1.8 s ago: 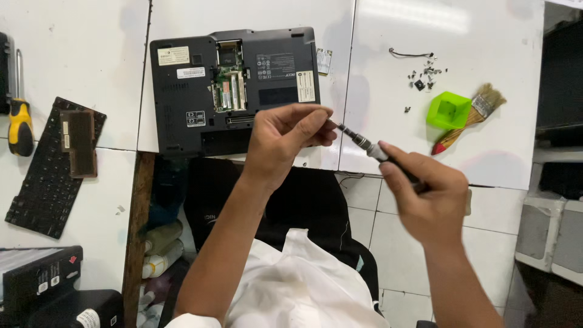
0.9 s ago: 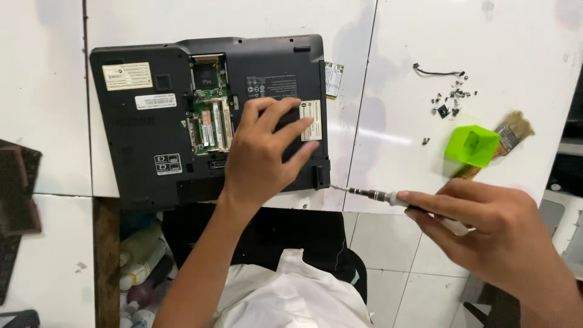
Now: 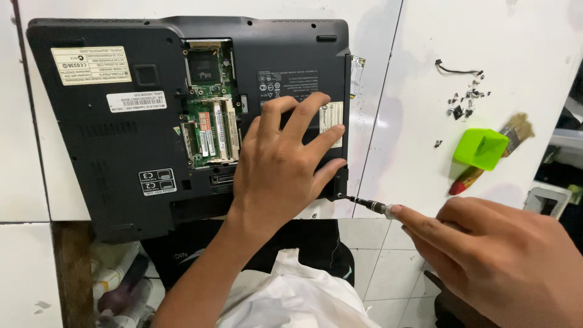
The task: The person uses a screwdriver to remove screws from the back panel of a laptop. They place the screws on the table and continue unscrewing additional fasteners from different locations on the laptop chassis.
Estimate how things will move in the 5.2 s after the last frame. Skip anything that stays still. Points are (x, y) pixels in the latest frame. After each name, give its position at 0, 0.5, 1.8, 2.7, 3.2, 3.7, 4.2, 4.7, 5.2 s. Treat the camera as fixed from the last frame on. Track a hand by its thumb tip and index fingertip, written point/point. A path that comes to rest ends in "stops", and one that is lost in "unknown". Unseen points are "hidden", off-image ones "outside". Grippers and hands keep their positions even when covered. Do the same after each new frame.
black and silver precision screwdriver: (394, 212) (390, 217) (386, 220) (389, 220) (391, 222) (392, 223) (457, 197) (435, 174) (432, 168)
left hand: (340, 160)/(338, 131) (340, 162)/(337, 132) (340, 161)/(337, 132) (336, 188)/(333, 205) (345, 195)/(340, 200) (338, 207)/(344, 194) (384, 195)/(384, 192) (415, 112)/(424, 105) (435, 99)/(440, 97)
right hand: (419, 238)/(393, 210) (430, 258)/(391, 219) (394, 245)/(392, 219) (397, 244)/(394, 220) (392, 238)/(412, 234) (404, 233)/(411, 231) (463, 212)/(470, 199) (434, 181)/(443, 171) (431, 179)/(440, 170)

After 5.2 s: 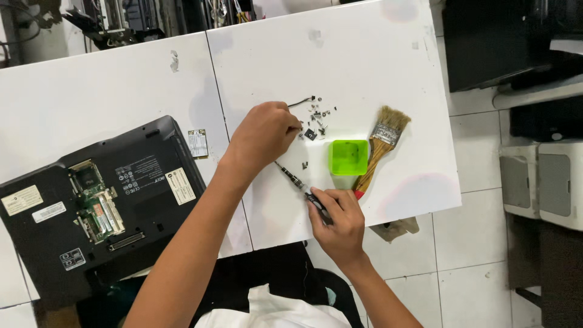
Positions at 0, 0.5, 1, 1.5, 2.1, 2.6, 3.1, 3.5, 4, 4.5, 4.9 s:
black and silver precision screwdriver: (305, 190) (309, 190) (271, 265) (234, 327) outside (252, 306) (271, 260) (251, 242) (244, 239) (239, 241) (198, 253)
left hand: (292, 131)/(298, 127) (270, 159)/(267, 147) (189, 252)/(188, 237) (166, 313)/(160, 287) outside/(159, 321) (193, 315)/(184, 300) (201, 259)/(182, 234) (211, 233)/(201, 225) (211, 232)/(199, 226) (205, 231)/(196, 226) (206, 233)/(198, 226)
right hand: (311, 199)/(312, 190) (315, 200)/(316, 190) (276, 278)/(280, 261) outside/(241, 325) outside (260, 317)/(257, 301) (281, 272)/(277, 256) (274, 256)/(246, 239) (268, 261)/(240, 239) (266, 271)/(242, 242) (202, 270)/(203, 261)

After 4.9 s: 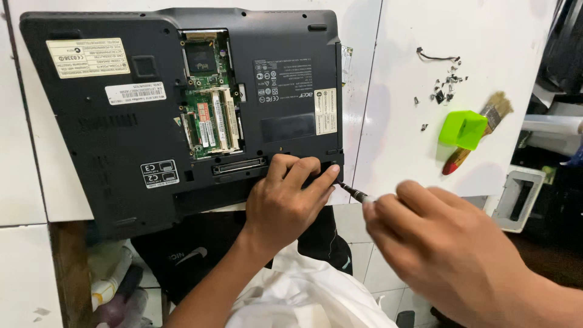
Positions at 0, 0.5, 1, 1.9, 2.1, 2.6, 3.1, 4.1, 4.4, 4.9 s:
black and silver precision screwdriver: (368, 200) (373, 194) (374, 196) (371, 197) (369, 195) (373, 200) (368, 197) (366, 196) (357, 187) (350, 193)
left hand: (329, 178)/(333, 169) (329, 178)/(332, 172) (326, 176)/(331, 172) (325, 174)/(332, 172) (326, 173)/(332, 172) (329, 174)/(333, 173) (329, 177)/(333, 174) (332, 178)/(335, 174) (352, 182)/(345, 187) (340, 137)/(366, 125)
right hand: (378, 220)/(380, 210) (411, 221)/(402, 217) (418, 215)/(402, 204) (413, 228)/(376, 212) (411, 222)/(390, 202) (407, 237)/(388, 197) (402, 226)/(391, 227) (408, 224)/(388, 222) (382, 193)/(398, 219) (366, 198)/(385, 201)

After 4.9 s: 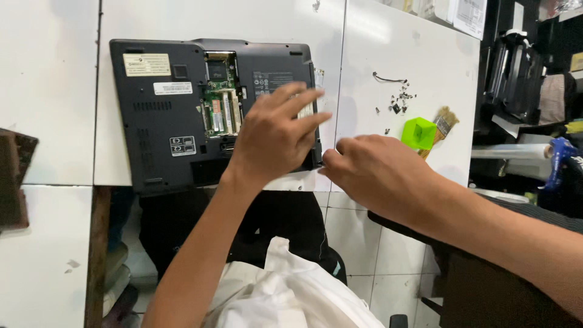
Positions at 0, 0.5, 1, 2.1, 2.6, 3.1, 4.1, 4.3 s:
black and silver precision screwdriver: (322, 167) (336, 165) (341, 160) (334, 163) hidden hidden (331, 166) (334, 157)
left hand: (312, 124)/(329, 114) (319, 128)/(321, 109) stops
right hand: (334, 170)/(349, 171) (348, 173)/(347, 172) (357, 151)/(363, 158) (355, 158)/(340, 161) (352, 170)/(336, 164) (348, 164)/(341, 164) (352, 162)/(355, 170) (340, 144)/(345, 151)

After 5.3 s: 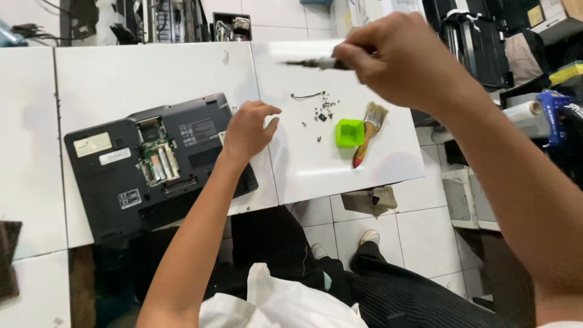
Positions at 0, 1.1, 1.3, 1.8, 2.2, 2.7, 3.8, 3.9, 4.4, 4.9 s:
black and silver precision screwdriver: (328, 63) (369, 108) (369, 108) (369, 111) (308, 145) (268, 170) (278, 225) (282, 223) (297, 247) (292, 233)
left hand: (276, 122)/(281, 115) (305, 110)/(311, 108) (307, 109)/(313, 109) (317, 116)/(319, 110) (300, 158)/(295, 154) (253, 179)/(246, 170) (235, 236)/(228, 226) (242, 233)/(233, 223) (257, 250)/(249, 243) (252, 238)/(245, 231)
right hand: (342, 44)/(344, 74) (367, 112)/(365, 115) (366, 112)/(365, 116) (366, 117)/(366, 121) (302, 153)/(305, 157) (270, 179)/(264, 182) (290, 231)/(280, 214) (294, 227)/(283, 213) (303, 248)/(294, 247) (298, 240)/(299, 228)

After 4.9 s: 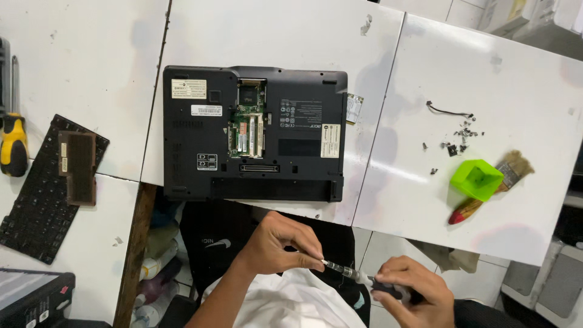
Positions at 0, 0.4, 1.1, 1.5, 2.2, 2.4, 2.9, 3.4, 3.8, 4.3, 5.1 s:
black and silver precision screwdriver: (365, 279) (348, 261) (337, 258) (326, 254) (321, 246) (318, 251) (335, 258) (344, 257) (352, 271) (361, 282) (374, 238)
left hand: (324, 272)/(319, 261) (307, 254)/(300, 245) (290, 244)/(279, 235) (274, 237)/(266, 227) (267, 220)/(268, 220) (268, 231)/(270, 230) (291, 234)/(287, 229) (308, 231)/(307, 232) (322, 256)/(316, 251) (314, 264)/(315, 260) (325, 219)/(324, 195)
right hand: (370, 291)/(377, 279) (356, 265)/(358, 259) (349, 264)/(348, 249) (333, 253)/(332, 245) (329, 252)/(332, 238) (330, 258)/(329, 249) (343, 265)/(349, 256) (350, 264)/(354, 254) (360, 282)/(362, 270) (366, 294)/(375, 280) (381, 255)/(382, 238)

